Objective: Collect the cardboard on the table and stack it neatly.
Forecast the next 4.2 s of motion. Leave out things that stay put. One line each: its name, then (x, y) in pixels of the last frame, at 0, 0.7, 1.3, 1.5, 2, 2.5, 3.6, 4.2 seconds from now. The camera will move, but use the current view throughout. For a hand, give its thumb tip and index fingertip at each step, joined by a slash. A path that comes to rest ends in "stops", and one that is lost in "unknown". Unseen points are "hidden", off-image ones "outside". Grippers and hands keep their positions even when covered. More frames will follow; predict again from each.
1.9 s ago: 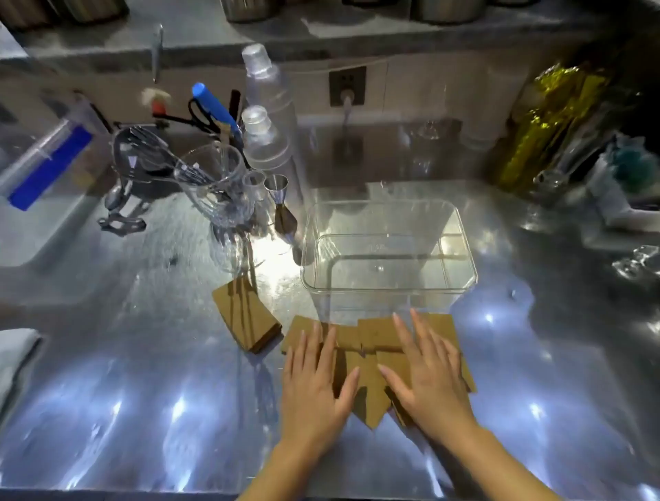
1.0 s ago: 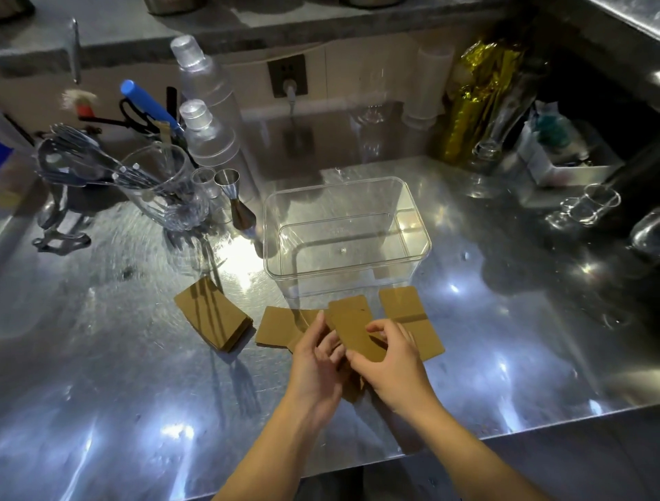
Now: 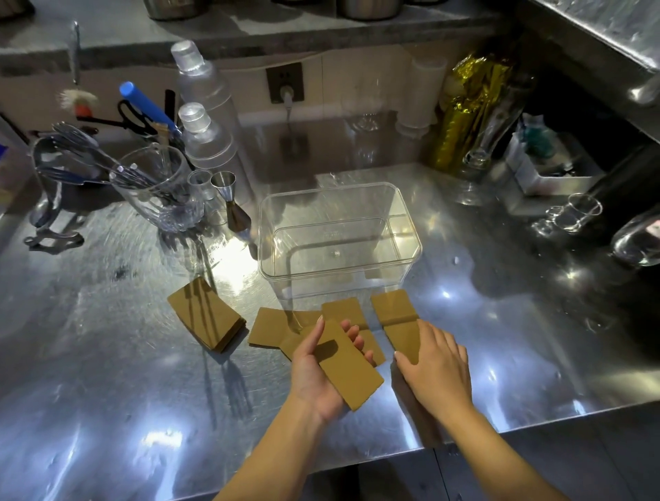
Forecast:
brown cardboard sleeves (gathered bunch): (342, 364) (339, 354) (286, 361) (287, 361) (290, 359) (300, 351) (303, 356) (289, 347)
brown cardboard sleeve: (399, 324) (343, 350) hidden hidden hidden hidden hidden hidden
brown cardboard sleeve: (352, 326) (352, 326) (352, 326) (346, 329) (355, 327) (357, 308) (301, 346) hidden
brown cardboard sleeve: (325, 358) (325, 358) (325, 358) (325, 358) (325, 358) (325, 358) (344, 341) (352, 327)
left hand: (332, 316)/(356, 323) (337, 314)/(354, 314) (281, 319)/(293, 318) (282, 320)/(293, 318) (288, 319)/(300, 316) (291, 309)/(311, 309) (272, 315)/(307, 301) (255, 309)/(288, 292)
right hand: (397, 346)/(417, 317) (342, 377)/(339, 347) (333, 347)/(371, 318) (331, 349)/(370, 327) (365, 326)/(363, 327) (373, 300)/(374, 290) (367, 317)/(369, 327) (362, 353)/(371, 315)

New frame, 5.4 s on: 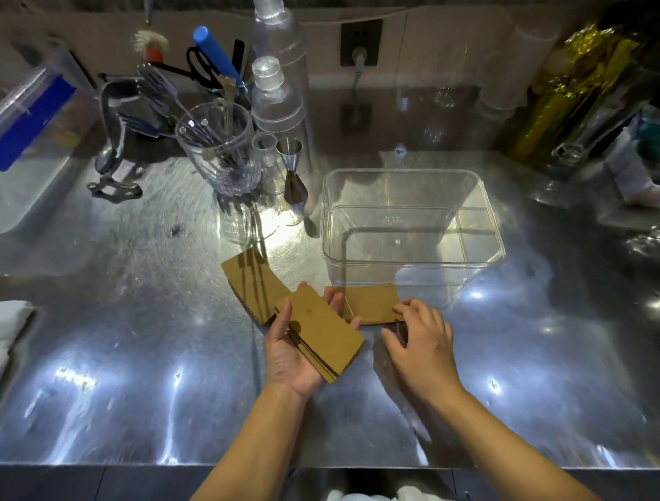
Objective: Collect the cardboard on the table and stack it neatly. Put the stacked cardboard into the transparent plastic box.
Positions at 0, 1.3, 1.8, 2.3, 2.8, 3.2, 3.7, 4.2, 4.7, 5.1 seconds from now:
brown cardboard sleeves (gathered bunch): (319, 333) (325, 334) (328, 345) (374, 316) (365, 325) (370, 326) (373, 311) (352, 285) (359, 289) (340, 287)
pile of brown cardboard sleeves: (255, 285) (255, 285) (255, 285) (255, 285) (255, 285) (255, 285) (255, 285) (260, 286) (270, 269) (289, 297)
brown cardboard sleeve: (366, 305) (333, 315) hidden hidden hidden hidden hidden hidden hidden hidden
left hand: (297, 300)/(313, 277) (310, 301)/(325, 279) (353, 337)/(337, 296) (381, 328)/(350, 280) (329, 301)/(345, 308) (334, 293)/(341, 316) (358, 308)/(346, 286) (252, 263)/(223, 278) (289, 267)/(236, 246) (298, 320)/(293, 251)
right hand: (383, 326)/(392, 307) (323, 334)/(347, 303) (344, 317)/(347, 283) (369, 297)/(385, 307) (389, 305)/(387, 314) (386, 308)/(387, 314) (382, 315)/(397, 299) (361, 288)/(373, 273) (367, 290)/(382, 280) (346, 286)/(361, 275)

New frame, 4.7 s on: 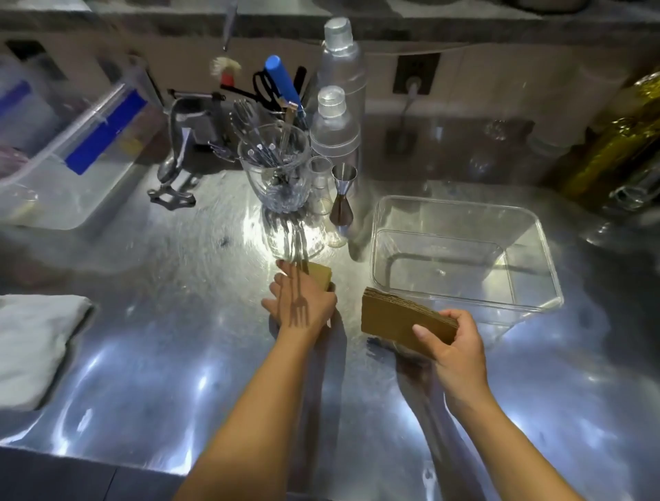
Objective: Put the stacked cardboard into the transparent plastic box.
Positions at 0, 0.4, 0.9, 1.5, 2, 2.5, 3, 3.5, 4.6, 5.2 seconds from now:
brown cardboard sleeves (gathered bunch): (406, 322) (386, 318) (326, 311) (315, 316) (324, 309) (323, 317) (315, 317) (306, 318) (312, 316) (454, 227)
pile of brown cardboard sleeves: (309, 287) (326, 318) (309, 330) hidden hidden hidden hidden hidden hidden hidden
left hand: (332, 289)/(282, 263) (339, 345)/(338, 274) (293, 289)/(275, 318) (309, 315)/(291, 324) (308, 325)/(295, 296) (285, 290)/(284, 274) (279, 292)/(284, 306) (286, 342)/(279, 301) (283, 324)/(266, 298) (425, 214)/(406, 212)
right hand: (413, 323)/(431, 315) (393, 317)/(409, 308) (335, 307)/(347, 294) (320, 309)/(342, 301) (334, 326)/(342, 297) (346, 292)/(334, 289) (338, 292)/(327, 301) (341, 287)/(332, 304) (341, 330)/(356, 300) (485, 236)/(509, 233)

